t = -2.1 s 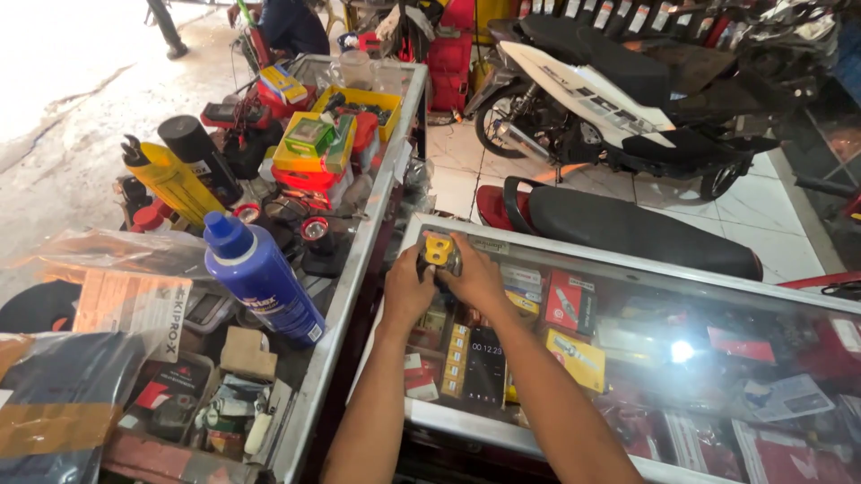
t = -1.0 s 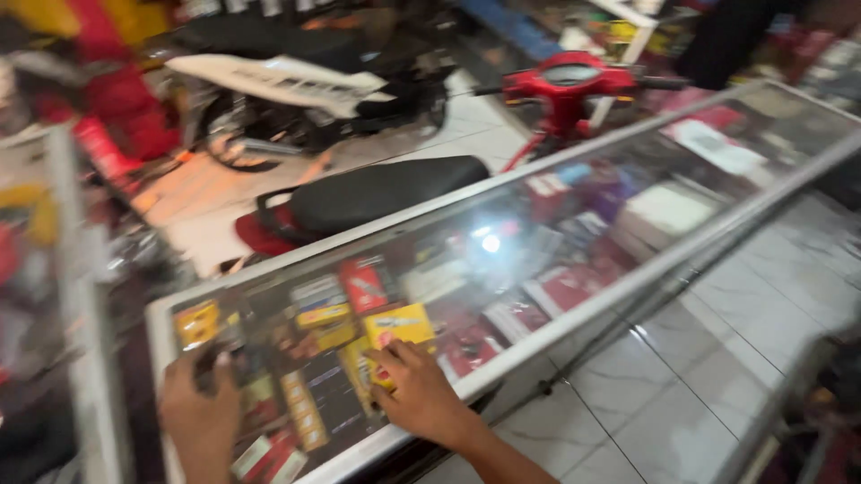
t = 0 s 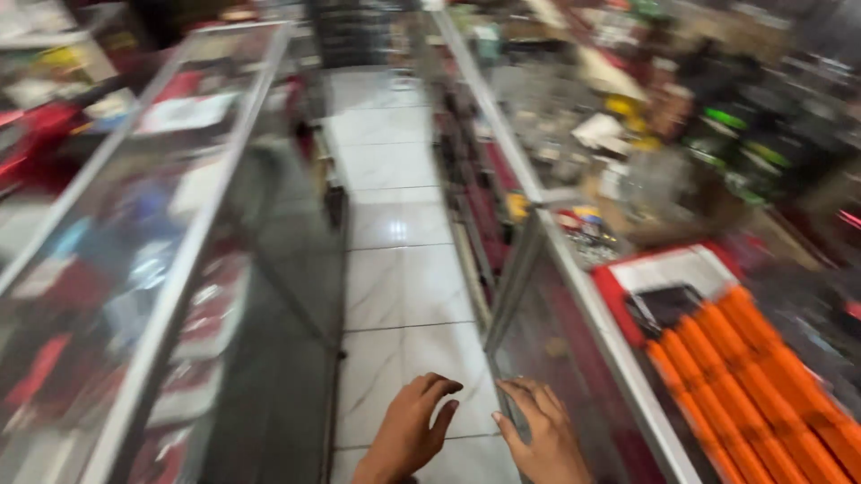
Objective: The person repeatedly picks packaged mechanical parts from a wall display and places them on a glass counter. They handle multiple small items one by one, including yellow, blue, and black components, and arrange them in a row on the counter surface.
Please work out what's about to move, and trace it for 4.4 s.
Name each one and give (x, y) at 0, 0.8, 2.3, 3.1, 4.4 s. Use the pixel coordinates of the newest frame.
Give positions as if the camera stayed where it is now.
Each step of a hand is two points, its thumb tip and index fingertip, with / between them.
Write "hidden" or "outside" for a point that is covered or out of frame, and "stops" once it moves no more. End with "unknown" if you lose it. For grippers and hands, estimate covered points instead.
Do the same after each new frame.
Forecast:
yellow part in gray blister pack: hidden outside outside outside (300, 384)
left hand: (453, 405)/(457, 389) outside outside outside (285, 382)/(304, 374)
right hand: (498, 417)/(503, 382) outside outside outside (353, 370)/(342, 381)

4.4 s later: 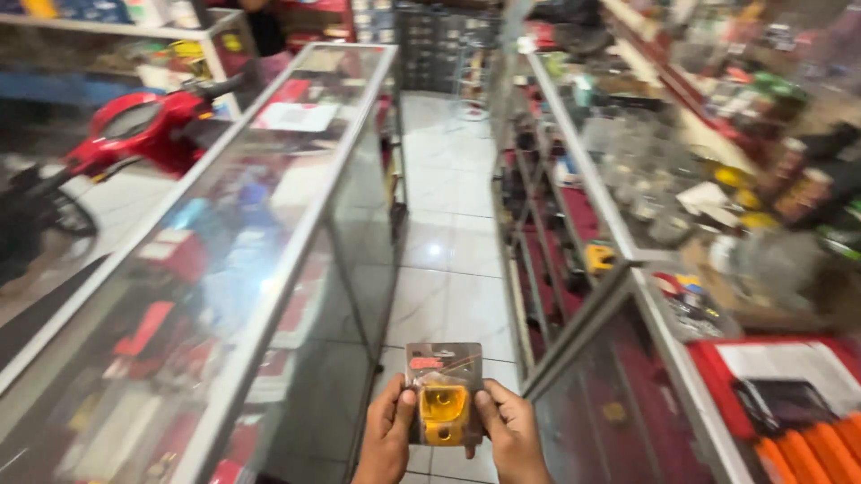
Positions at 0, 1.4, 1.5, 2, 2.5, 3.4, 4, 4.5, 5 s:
yellow part in gray blister pack: (444, 397) outside outside outside outside outside hidden hidden hidden
left hand: (411, 390)/(425, 386) outside outside outside outside outside outside/(223, 483) outside/(583, 483) outside
right hand: (478, 392)/(461, 400) outside outside outside outside outside (310, 476)/(301, 456) outside outside

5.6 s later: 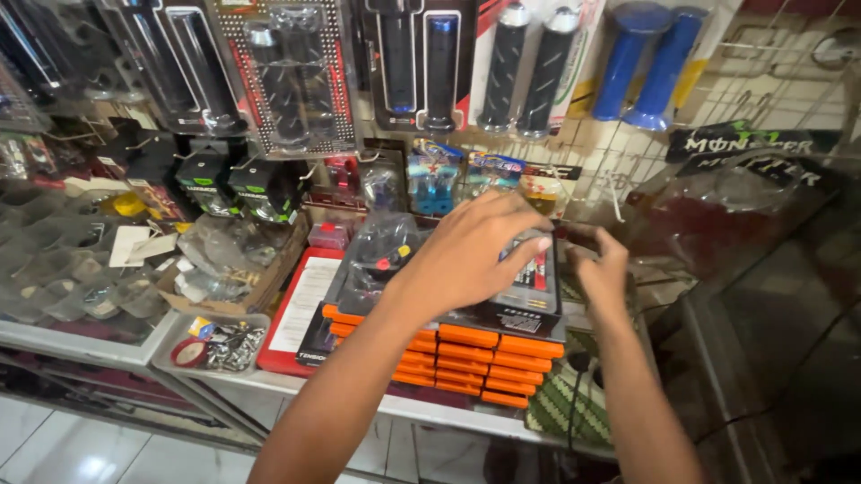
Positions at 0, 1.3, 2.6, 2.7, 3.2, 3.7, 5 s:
gold part on red-checkered card: (546, 188) (602, 230) (547, 327) (507, 344) outside outside hidden
left hand: (543, 246)/(542, 226) (581, 207)/(578, 199) (493, 325)/(499, 308) (455, 360)/(463, 329) outside outside unknown
right hand: (568, 248)/(567, 227) (580, 247)/(600, 225) (555, 354)/(565, 277) (523, 370)/(523, 292) outside outside unknown

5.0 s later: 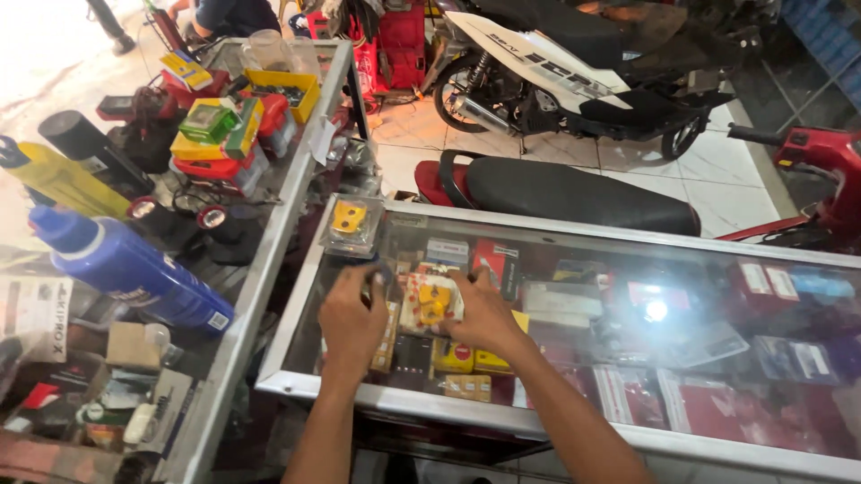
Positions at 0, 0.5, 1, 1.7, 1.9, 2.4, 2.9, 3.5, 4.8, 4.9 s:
gold part on red-checkered card: (430, 298) (402, 244) (400, 241) (400, 241) (402, 250) stops
left hand: (378, 281)/(376, 269) (355, 243)/(339, 209) (350, 247)/(336, 216) (352, 258)/(336, 225) (382, 270)/(372, 239) (546, 460)/(564, 443) outside unknown
right hand: (438, 332)/(452, 271) (399, 270)/(416, 219) (397, 265)/(412, 214) (401, 266)/(426, 214) (427, 291)/(442, 249) outside/(574, 473) outside unknown

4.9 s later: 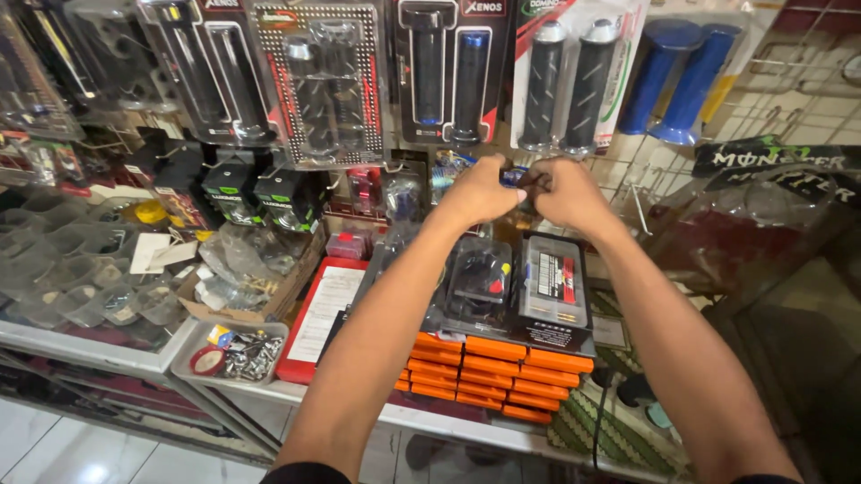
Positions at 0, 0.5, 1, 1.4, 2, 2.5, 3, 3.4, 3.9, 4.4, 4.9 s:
gold part in blue-header bag: (519, 183) (518, 204) (515, 209) (513, 197) (529, 212) (383, 446) outside hidden hidden hidden hidden
left hand: (519, 195)/(507, 173) (520, 194)/(509, 205) (527, 192)/(521, 199) (518, 218)/(512, 198) (528, 229)/(512, 191) (404, 446)/(380, 414) outside unknown
right hand: (537, 197)/(525, 183) (533, 195)/(526, 187) (530, 189)/(529, 183) (537, 170)/(539, 163) (574, 186)/(584, 157) (422, 441)/(407, 392) outside unknown

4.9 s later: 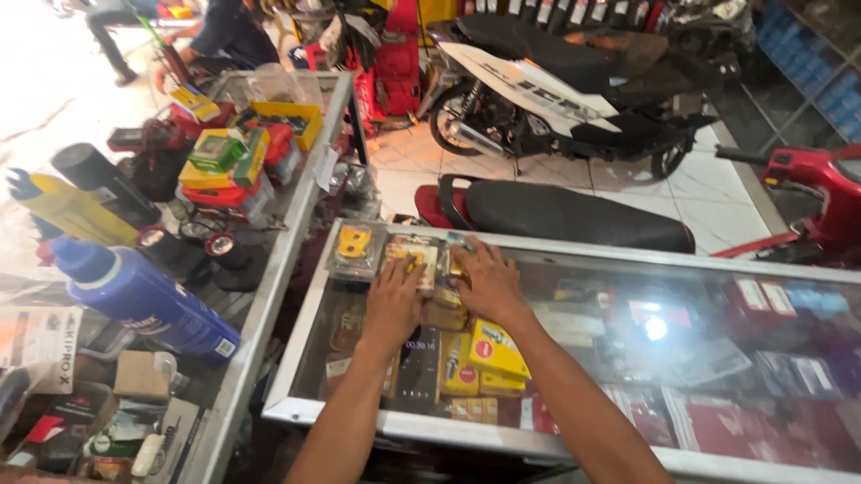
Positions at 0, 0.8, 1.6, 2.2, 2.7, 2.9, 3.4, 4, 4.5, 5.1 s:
left hand: (421, 295)/(421, 263) (424, 298)/(426, 275) (481, 356)/(486, 334) outside unknown
right hand: (456, 287)/(454, 249) (459, 282)/(444, 251) (516, 392)/(515, 354) outside unknown

